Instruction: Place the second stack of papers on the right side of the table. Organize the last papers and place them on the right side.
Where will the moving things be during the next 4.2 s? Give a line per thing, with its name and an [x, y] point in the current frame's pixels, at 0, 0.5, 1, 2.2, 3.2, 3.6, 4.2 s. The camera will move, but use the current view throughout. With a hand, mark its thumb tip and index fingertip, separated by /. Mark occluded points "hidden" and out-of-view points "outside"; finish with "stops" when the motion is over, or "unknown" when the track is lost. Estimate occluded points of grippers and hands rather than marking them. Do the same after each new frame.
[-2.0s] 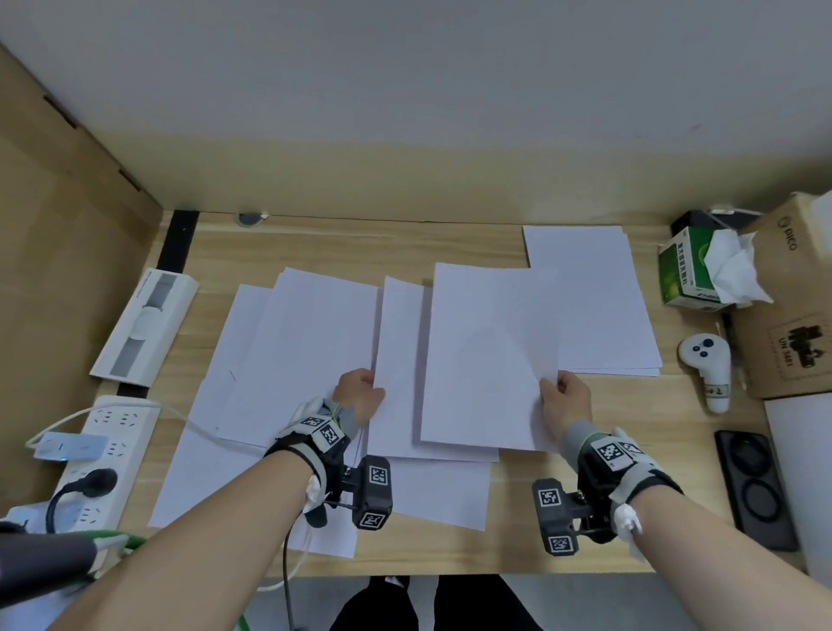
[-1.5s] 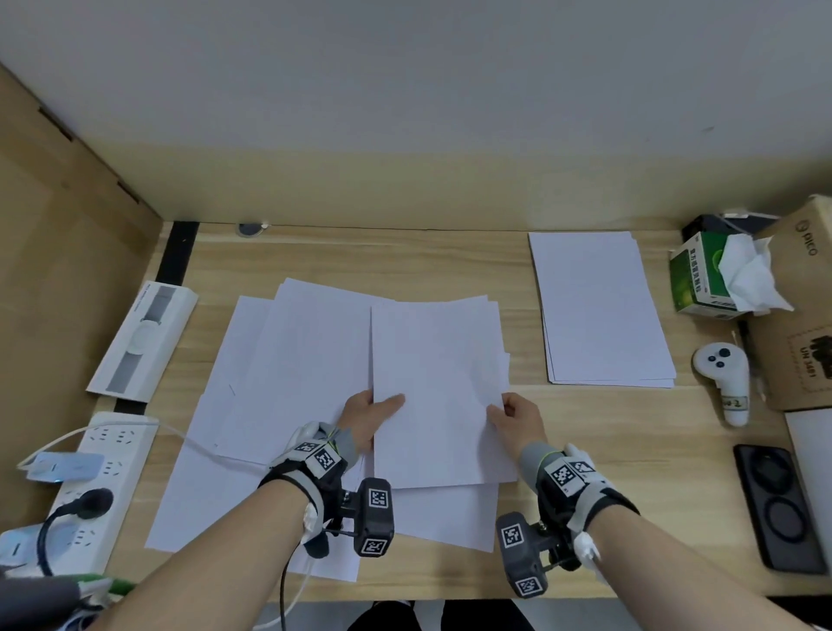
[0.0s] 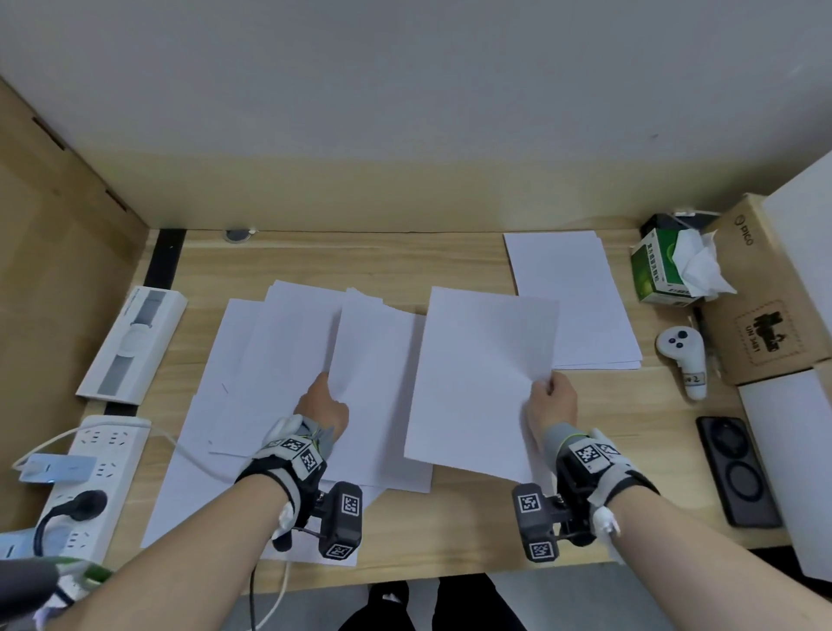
bunch of white paper sheets: [482, 383] [422, 404] [440, 294] [464, 303] stops
bunch of white paper sheets: [289, 364] [289, 364] [289, 364] [289, 364] [320, 377] [321, 378] [339, 373]
left hand: [332, 402]/[331, 378] [388, 411]/[387, 400] [391, 317]/[393, 304] [413, 319]/[415, 300] [234, 375]/[226, 356] [236, 386]/[234, 367] [229, 387]/[227, 369]
right hand: [547, 386]/[537, 390] [468, 395]/[467, 394] [479, 320]/[483, 310] [513, 302]/[500, 285] [361, 370]/[378, 361] [349, 382]/[381, 369] [398, 349]/[388, 366]

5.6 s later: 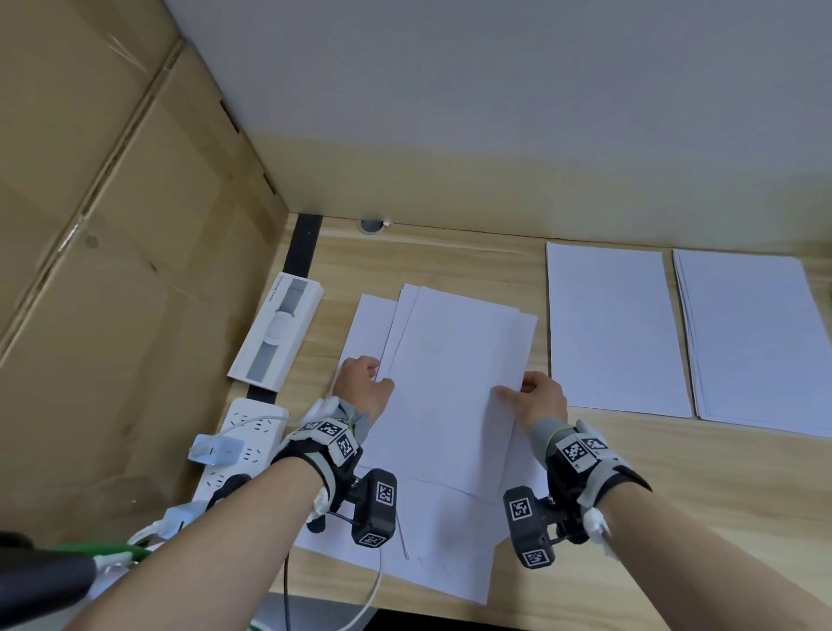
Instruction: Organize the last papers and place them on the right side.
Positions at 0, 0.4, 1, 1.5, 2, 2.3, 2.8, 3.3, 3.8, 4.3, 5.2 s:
bunch of white paper sheets: [449, 390] [472, 389] [494, 396] [458, 410] [462, 373] [467, 407] [484, 475] [454, 458] [466, 462] [478, 412] [465, 341]
left hand: [385, 380]/[377, 362] [390, 381]/[392, 374] [397, 386]/[388, 395] [405, 417]/[417, 400] [401, 405]/[409, 380] [425, 416]/[416, 399] [411, 486]/[413, 488] [396, 472]/[389, 457] [416, 473]/[409, 453] [421, 436]/[431, 415] [406, 351]/[416, 334]
right hand: [501, 390]/[512, 383] [519, 391]/[517, 390] [557, 396]/[558, 405] [505, 396]/[521, 383] [522, 389]/[516, 375] [519, 405]/[511, 384] [541, 436]/[530, 433] [504, 436]/[512, 411] [519, 438]/[519, 425] [525, 409]/[529, 394] [528, 351]/[519, 323]

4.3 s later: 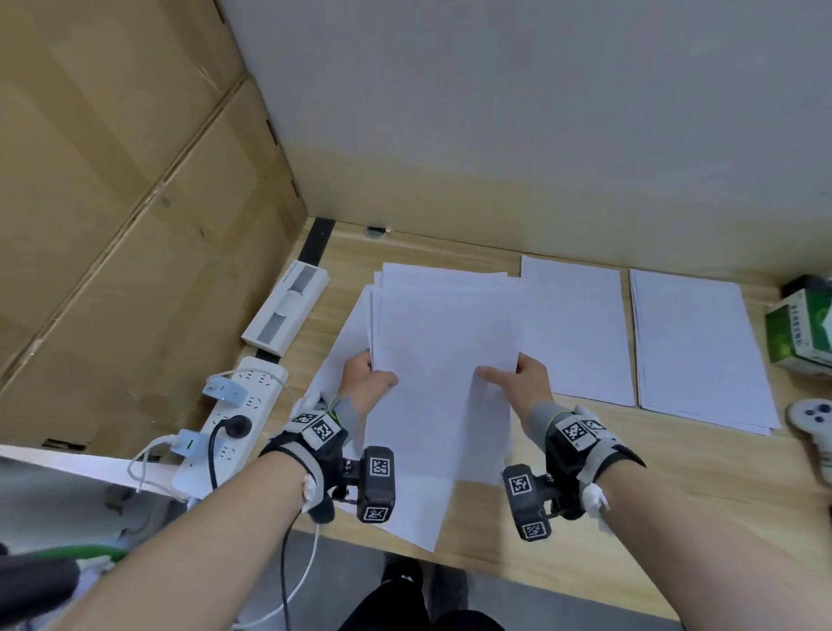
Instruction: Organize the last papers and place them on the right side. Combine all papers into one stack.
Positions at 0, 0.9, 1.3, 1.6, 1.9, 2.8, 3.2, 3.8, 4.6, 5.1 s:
bunch of white paper sheets: [442, 371] [434, 308] [454, 304] [513, 333] [563, 334] [574, 327] stops
few white paper sheets: [397, 501] [397, 501] [397, 501] [397, 501] [397, 501] [397, 501] [397, 376] [382, 402] [449, 393] [447, 383]
left hand: [393, 385]/[402, 367] [387, 312]/[395, 299] [414, 304]/[417, 294] [465, 320]/[471, 310] [506, 333]/[514, 318] [485, 312]/[484, 302] [354, 338]/[354, 326] [341, 376]/[343, 360] [385, 357]/[389, 340] [392, 381]/[390, 380]
right hand: [481, 373]/[486, 364] [478, 314]/[476, 298] [495, 319]/[494, 311] [565, 332]/[560, 328] [609, 330]/[600, 322] [591, 319]/[592, 305] [452, 334]/[450, 336] [406, 419]/[419, 389] [516, 395]/[515, 392] [496, 402]/[505, 395]

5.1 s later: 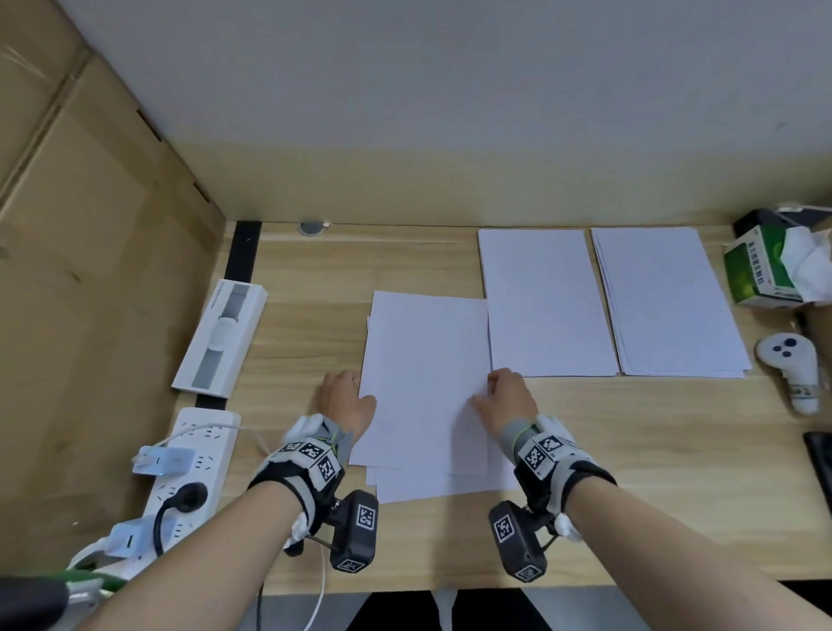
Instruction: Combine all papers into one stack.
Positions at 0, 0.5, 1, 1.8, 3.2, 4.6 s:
few white paper sheets: [426, 394] [402, 409] [409, 322] [441, 297] [549, 298] [548, 283]
left hand: [365, 401]/[362, 401] [345, 416]/[351, 413] [360, 342]/[364, 329] [389, 318]/[389, 304] [500, 301]/[495, 288] [636, 293]/[635, 298]
right hand: [482, 399]/[489, 388] [448, 409]/[461, 400] [450, 335]/[480, 309] [474, 325]/[473, 306] [591, 291]/[580, 289] [727, 296]/[715, 303]

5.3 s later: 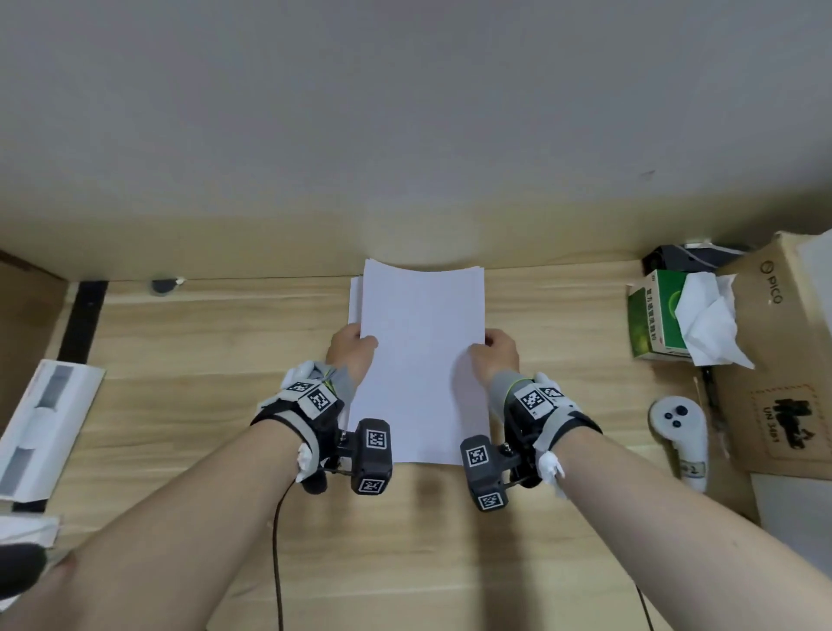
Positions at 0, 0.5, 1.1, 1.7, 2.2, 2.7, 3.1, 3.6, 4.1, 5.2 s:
stack of white paper: [421, 363] [411, 375] [388, 404] [332, 325] [317, 327] [321, 324] [335, 357] [344, 345] [362, 386] [370, 362]
left hand: [369, 346]/[377, 345] [363, 367]/[348, 359] [330, 409]/[336, 388] [259, 337]/[256, 314] [242, 325]/[247, 298] [250, 332]/[255, 312] [262, 372]/[264, 355] [274, 372]/[275, 350] [299, 381]/[303, 371] [311, 348]/[316, 346]
right hand: [481, 352]/[470, 341] [457, 371]/[458, 367] [428, 409]/[424, 390] [374, 339]/[375, 310] [358, 325]/[363, 301] [363, 323]/[362, 304] [386, 364]/[382, 342] [386, 357]/[392, 342] [397, 366]/[399, 361] [417, 343]/[417, 338]

